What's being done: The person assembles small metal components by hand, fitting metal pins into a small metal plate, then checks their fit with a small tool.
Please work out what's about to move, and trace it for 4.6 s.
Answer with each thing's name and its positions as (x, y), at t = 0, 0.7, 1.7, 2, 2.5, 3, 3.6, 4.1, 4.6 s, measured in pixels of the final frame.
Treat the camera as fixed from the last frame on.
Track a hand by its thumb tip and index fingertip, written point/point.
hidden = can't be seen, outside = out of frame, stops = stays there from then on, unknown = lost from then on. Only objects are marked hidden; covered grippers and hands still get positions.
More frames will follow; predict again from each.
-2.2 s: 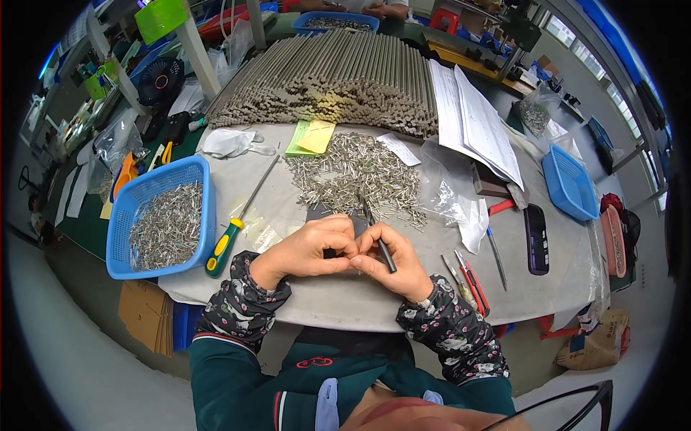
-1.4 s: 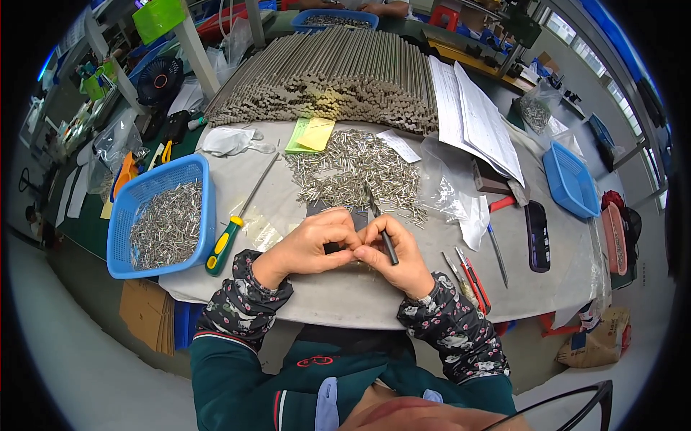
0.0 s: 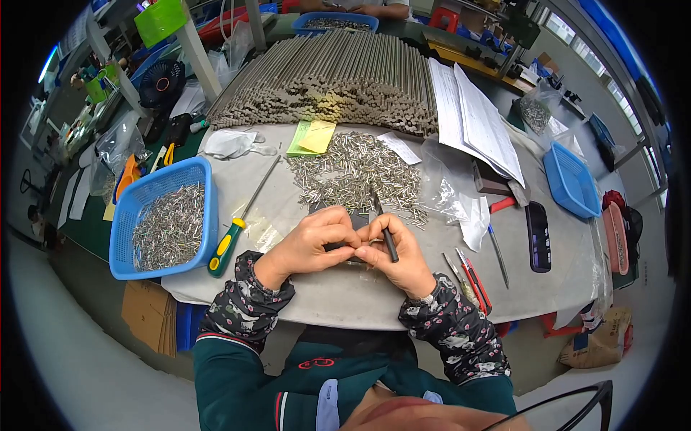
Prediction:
black drill bit: (384, 225) (417, 221) (420, 221) (419, 219) (390, 237) (401, 234) (424, 228) (418, 226) (418, 224)
small bunch of metal pins: (360, 248) (387, 229) (388, 235) (387, 234) hidden hidden hidden hidden hidden
left hand: (352, 253)/(355, 247) (373, 222)/(377, 219) (385, 238)/(386, 233) (380, 239)/(383, 233) (230, 210)/(228, 205) (249, 226)/(245, 218) (342, 202)/(334, 198) (353, 213)/(355, 204) (350, 219)/(352, 212)
right hand: (358, 252)/(370, 238) (386, 236)/(398, 230) (393, 235)/(405, 226) (390, 235)/(402, 225) (363, 246)/(374, 243) (372, 242)/(387, 243) (399, 237)/(409, 238) (393, 234)/(404, 233) (394, 234)/(404, 233)

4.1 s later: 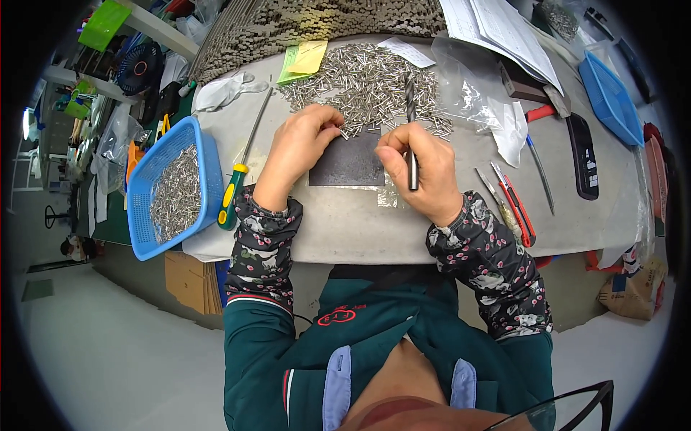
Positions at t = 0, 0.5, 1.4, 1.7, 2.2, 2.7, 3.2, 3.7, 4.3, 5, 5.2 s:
black drill bit: (411, 134) (412, 132) (376, 139) (366, 137) (350, 146) (325, 166) (305, 181) (302, 188) (311, 185) (320, 172) (375, 136)
small bunch of metal pins: hidden hidden hidden (331, 146) (323, 161) (305, 176) hidden hidden hidden hidden (335, 138)
left hand: (335, 132)/(337, 121) (333, 139)/(334, 130) (308, 149)/(302, 144) (325, 148)/(323, 144) (320, 162)/(325, 160) (304, 176)/(307, 175) (290, 188)/(294, 187) (289, 193)/(291, 194) (297, 195)/(298, 195) (309, 180)/(308, 173) (328, 143)/(326, 136)
right hand: (376, 149)/(393, 146) (378, 149)/(392, 146) (343, 160)/(355, 160) (331, 168)/(340, 151) (321, 170)/(314, 150) (305, 183)/(290, 166) (290, 189)/(267, 175) (288, 193)/(266, 179) (297, 191)/(273, 177) (305, 180)/(286, 158) (345, 149)/(337, 127)

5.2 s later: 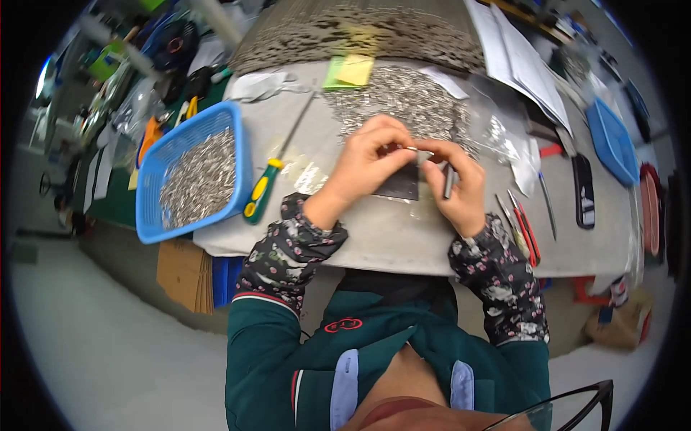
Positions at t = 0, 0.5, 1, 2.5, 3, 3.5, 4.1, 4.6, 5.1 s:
black drill bit: (455, 157) (476, 162) (476, 161) (474, 160) (452, 163) (451, 164) (458, 164) (466, 167) (466, 170)
small bunch of metal pins: (419, 152) (445, 168) (446, 167) (445, 169) (435, 168) (424, 167) (442, 162) stops
left hand: (410, 155)/(410, 148) (440, 170)/(444, 164) (440, 171)/(444, 164) (436, 172)/(438, 163) (421, 177)/(418, 167) (421, 175)/(420, 161) (439, 170)/(437, 159) stops
right hand: (426, 163)/(425, 143) (454, 167)/(455, 162) (453, 169)/(454, 162) (448, 169)/(451, 166) (421, 179)/(434, 175) (428, 165)/(433, 168) (449, 158)/(439, 170) (451, 164)/(442, 165) (452, 167)/(445, 166)

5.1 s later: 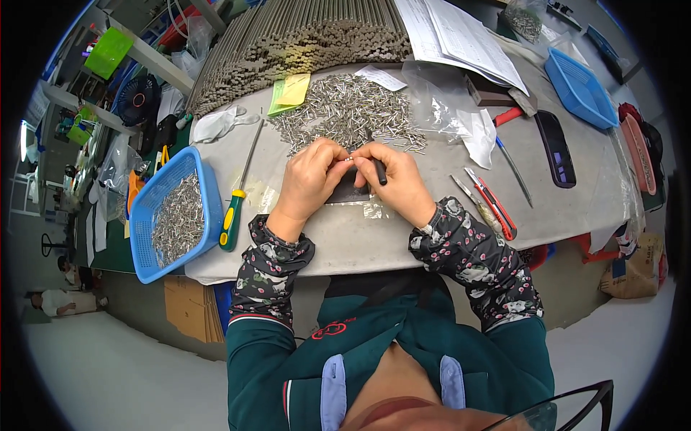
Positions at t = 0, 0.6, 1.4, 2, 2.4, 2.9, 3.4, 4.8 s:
black drill bit: (376, 157) (376, 160) (384, 151) (391, 150) (392, 151) (394, 152) (376, 154) (382, 147)
small bunch of metal pins: hidden hidden hidden (326, 165) (331, 164) (338, 164) (347, 164) (353, 165)
left hand: (347, 161)/(338, 158) (348, 169)/(342, 165) (273, 180)/(267, 171) (322, 167)/(314, 166) (318, 168)/(315, 170) (325, 165)/(321, 166) (344, 166)/(342, 165) (352, 170)/(350, 165)
right hand: (358, 160)/(354, 160) (355, 163)/(355, 166) (361, 156)/(364, 157) (369, 152)/(371, 155) (370, 154)/(372, 157) (372, 156)/(372, 157) (358, 174)/(359, 154) (358, 165)/(359, 157)

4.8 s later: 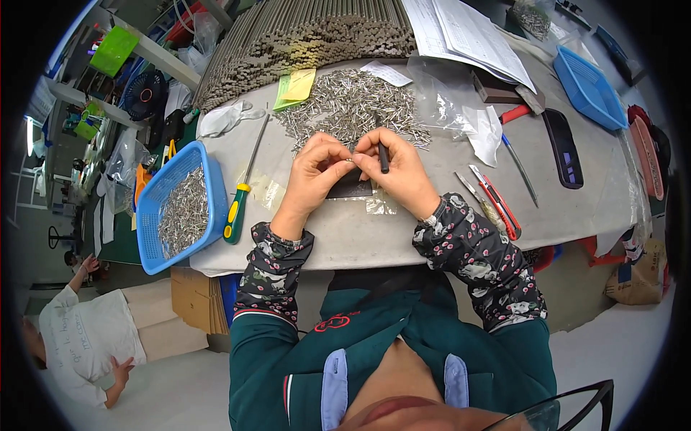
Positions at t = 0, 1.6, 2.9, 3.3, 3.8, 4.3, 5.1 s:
black drill bit: (381, 141) (380, 141) (327, 167) (373, 139) (371, 154) (376, 139) (378, 144)
small bunch of metal pins: (352, 158) (355, 160) hidden (336, 153) (344, 164) (343, 161) hidden
left hand: (351, 164)/(349, 159) (353, 165)/(350, 160) (309, 195)/(306, 186) (333, 162)/(332, 147) (339, 160)/(339, 167) (344, 168)/(343, 162) (167, 191)/(163, 185)
right hand: (356, 159)/(358, 151) (356, 162)/(361, 150) (312, 186)/(321, 177) (340, 160)/(356, 150) (347, 169)/(352, 165) (346, 160)/(360, 149) (353, 159)/(361, 154)

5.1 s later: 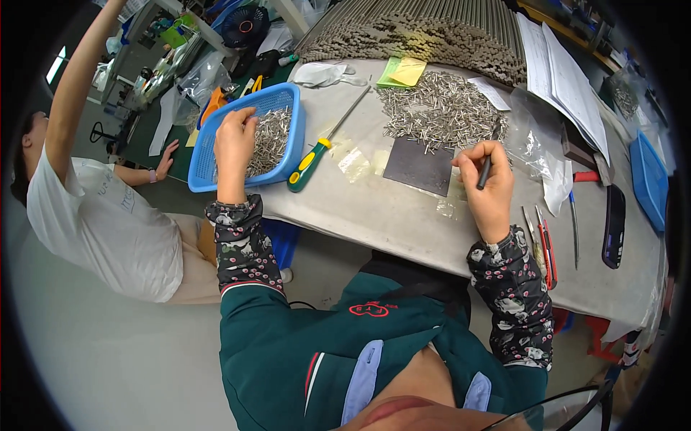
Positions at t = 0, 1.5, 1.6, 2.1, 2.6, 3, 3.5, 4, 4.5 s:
left hand: (258, 116)/(256, 109) (454, 156)/(453, 154) (454, 157)/(453, 157) (451, 153)/(453, 155) (453, 152)/(454, 156) (456, 155)/(455, 156) (460, 159)/(459, 155) stops
right hand: (464, 158)/(472, 157) (459, 168)/(470, 150) (455, 171)/(466, 150) (451, 165)/(460, 151) (454, 161)/(460, 146) (461, 161)/(465, 151) (470, 160)/(472, 148) (469, 159)/(473, 155) (469, 161)/(473, 157)

